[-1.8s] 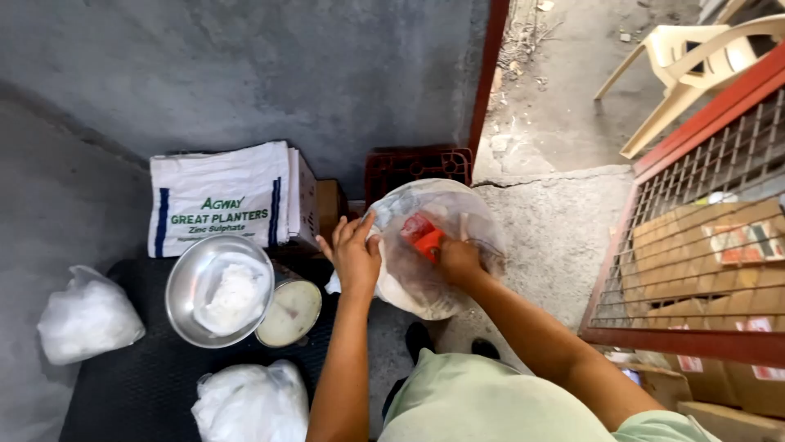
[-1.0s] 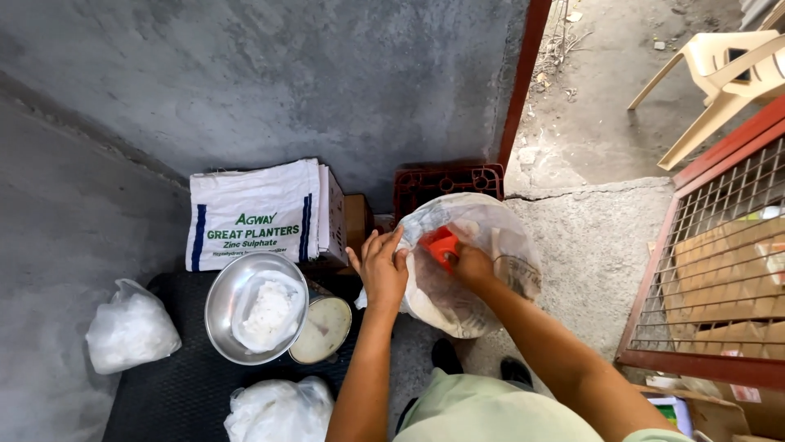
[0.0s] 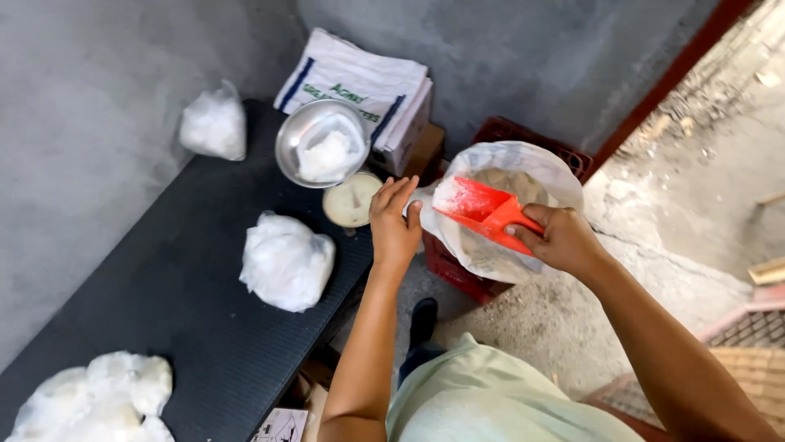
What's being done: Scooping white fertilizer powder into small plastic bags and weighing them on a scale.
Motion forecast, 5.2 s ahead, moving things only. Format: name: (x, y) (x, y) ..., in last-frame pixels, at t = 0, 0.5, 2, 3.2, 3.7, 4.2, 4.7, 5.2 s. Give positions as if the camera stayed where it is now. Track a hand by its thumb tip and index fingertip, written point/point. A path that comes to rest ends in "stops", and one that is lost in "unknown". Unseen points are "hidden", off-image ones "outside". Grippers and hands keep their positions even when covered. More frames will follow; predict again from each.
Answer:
red plastic scoop: (483, 211) (392, 165) (527, 227) (490, 225) (483, 221) (486, 204) (512, 219) (447, 171)
left hand: (417, 203)/(415, 178) (325, 210)/(309, 185) (449, 214)/(433, 191) (455, 207)/(445, 190) (463, 201)/(453, 184) (458, 202)/(447, 185) (456, 207)/(443, 186) (372, 201)/(352, 177)
right hand: (511, 232)/(522, 228) (416, 180)/(430, 169) (549, 244)/(565, 242) (494, 235)/(504, 239) (485, 232)/(496, 236) (488, 212)/(499, 214) (532, 233)/(541, 225) (477, 185)/(489, 175)

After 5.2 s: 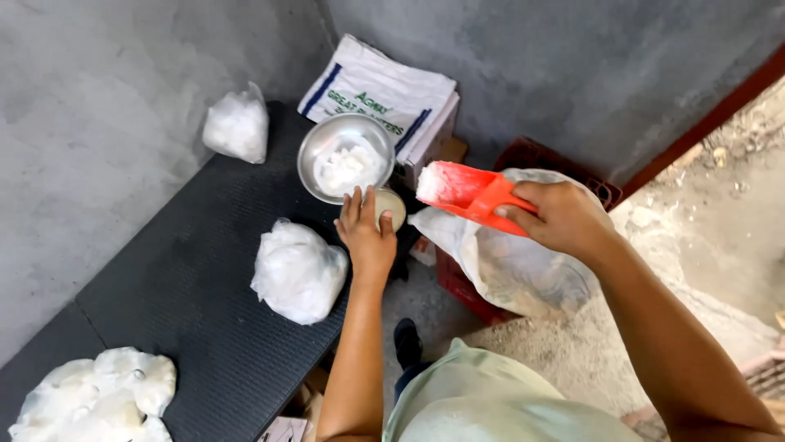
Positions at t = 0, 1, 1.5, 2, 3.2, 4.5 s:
red plastic scoop: (471, 195) (296, 153) (461, 193) (540, 260) hidden hidden
small plastic bag of white powder: (347, 166) (347, 166) (347, 166) (347, 166) (357, 173) (380, 157)
left hand: (388, 214)/(370, 188) (341, 204)/(335, 186) (463, 253)/(462, 227) (489, 260)/(476, 232) (337, 193)/(334, 183) (381, 176)/(342, 138)
right hand: (503, 214)/(517, 204) (397, 169)/(402, 161) (514, 216)/(517, 217) (548, 273)/(556, 279) (366, 179)/(380, 167) (399, 146)/(404, 121)

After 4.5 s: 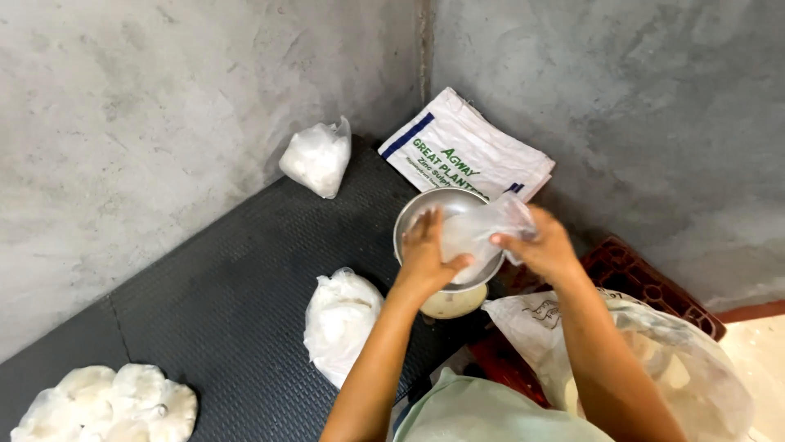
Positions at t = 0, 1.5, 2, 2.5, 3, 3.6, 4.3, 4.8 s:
small plastic bag of white powder: (472, 236) (471, 229) (473, 240) (467, 252) (480, 236) (468, 260) (472, 215) (467, 215)
left hand: (471, 259)/(436, 206) (458, 228)/(462, 211) (473, 224)/(478, 231) (464, 231)/(471, 234) (480, 227)/(480, 224) (460, 232)/(460, 230) (448, 217)/(453, 210) (450, 220)/(451, 219)
right hand: (498, 231)/(509, 204) (471, 186)/(485, 158) (462, 200)/(458, 182) (487, 247)/(473, 216) (506, 276)/(487, 284) (485, 214)/(477, 219) (456, 234)/(456, 219) (456, 231)/(458, 224)

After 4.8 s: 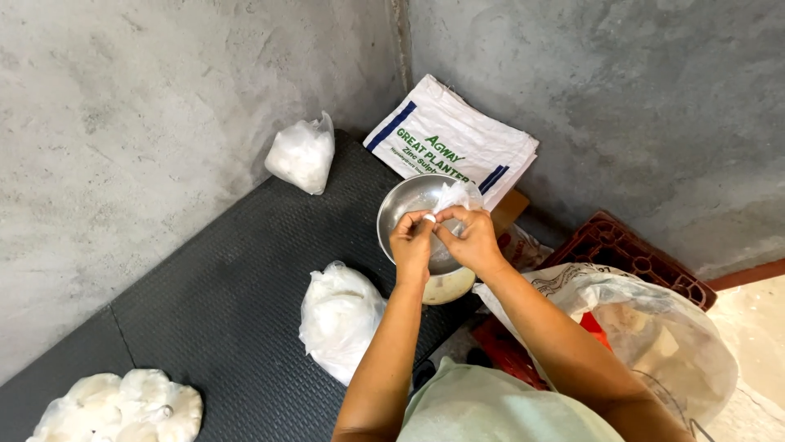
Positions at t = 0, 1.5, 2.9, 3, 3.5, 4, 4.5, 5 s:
small plastic bag of white powder: (446, 211) (441, 250) (312, 377) (296, 416) outside outside outside outside
left hand: (430, 217)/(431, 215) (413, 240)/(388, 207) (289, 388)/(282, 395) (274, 432)/(268, 441) outside outside outside outside
right hand: (434, 228)/(436, 221) (463, 206)/(469, 202) (322, 345)/(318, 334) (306, 385)/(300, 376) outside outside outside outside

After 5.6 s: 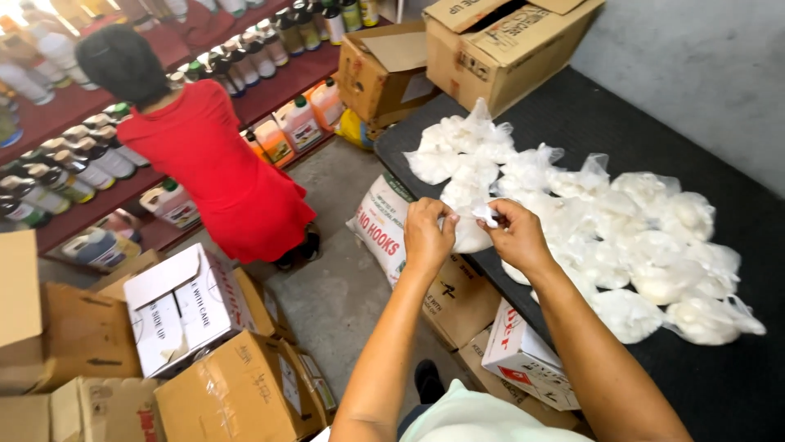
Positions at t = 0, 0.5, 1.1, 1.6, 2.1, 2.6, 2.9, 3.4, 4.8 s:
small plastic bag of white powder: (471, 228) (462, 240) (437, 227) (437, 208) (439, 206) (449, 176) stops
left hand: (456, 217)/(450, 216) (451, 226)/(448, 222) (431, 211)/(434, 208) (415, 226)/(441, 202) (417, 220)/(439, 193) (490, 239)/(508, 207) (551, 321)/(576, 289) outside/(646, 430) (735, 419)/(741, 418)
right hand: (478, 219)/(481, 213) (468, 243)/(470, 237) (444, 243)/(450, 235) (426, 231)/(447, 209) (426, 232)/(451, 211) (487, 255)/(525, 245) (534, 339)/(579, 338) outside outside

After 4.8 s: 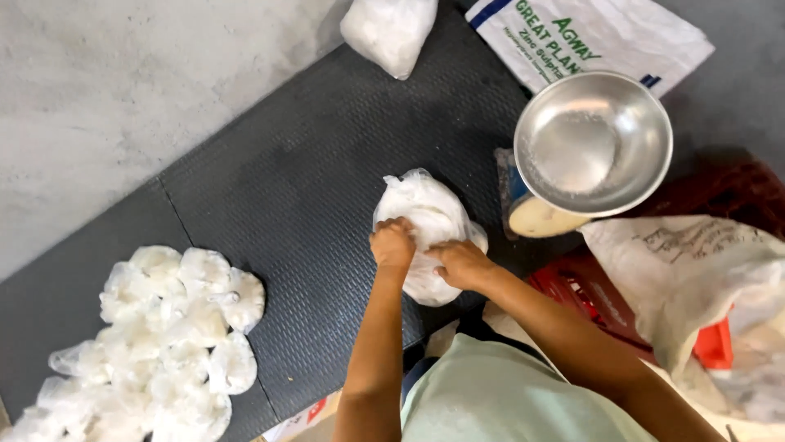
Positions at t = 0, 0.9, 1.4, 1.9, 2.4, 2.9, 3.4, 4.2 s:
empty clear plastic bag: (423, 239) (407, 254) (385, 248) (416, 230) (453, 206) (412, 251) (406, 257) (415, 256)
left hand: (407, 233)/(406, 229) (350, 235)/(353, 237) (353, 236)/(356, 227) (384, 253)/(365, 231) (372, 246)/(374, 249) (399, 246)/(398, 244) (380, 276)/(372, 272) (390, 271)/(386, 268)
right hand: (435, 271)/(426, 252) (448, 240)/(444, 234) (396, 265)/(395, 238) (430, 205)/(423, 209) (498, 171)/(495, 180) (428, 239)/(435, 236) (430, 216)/(424, 212) (452, 233)/(442, 226)

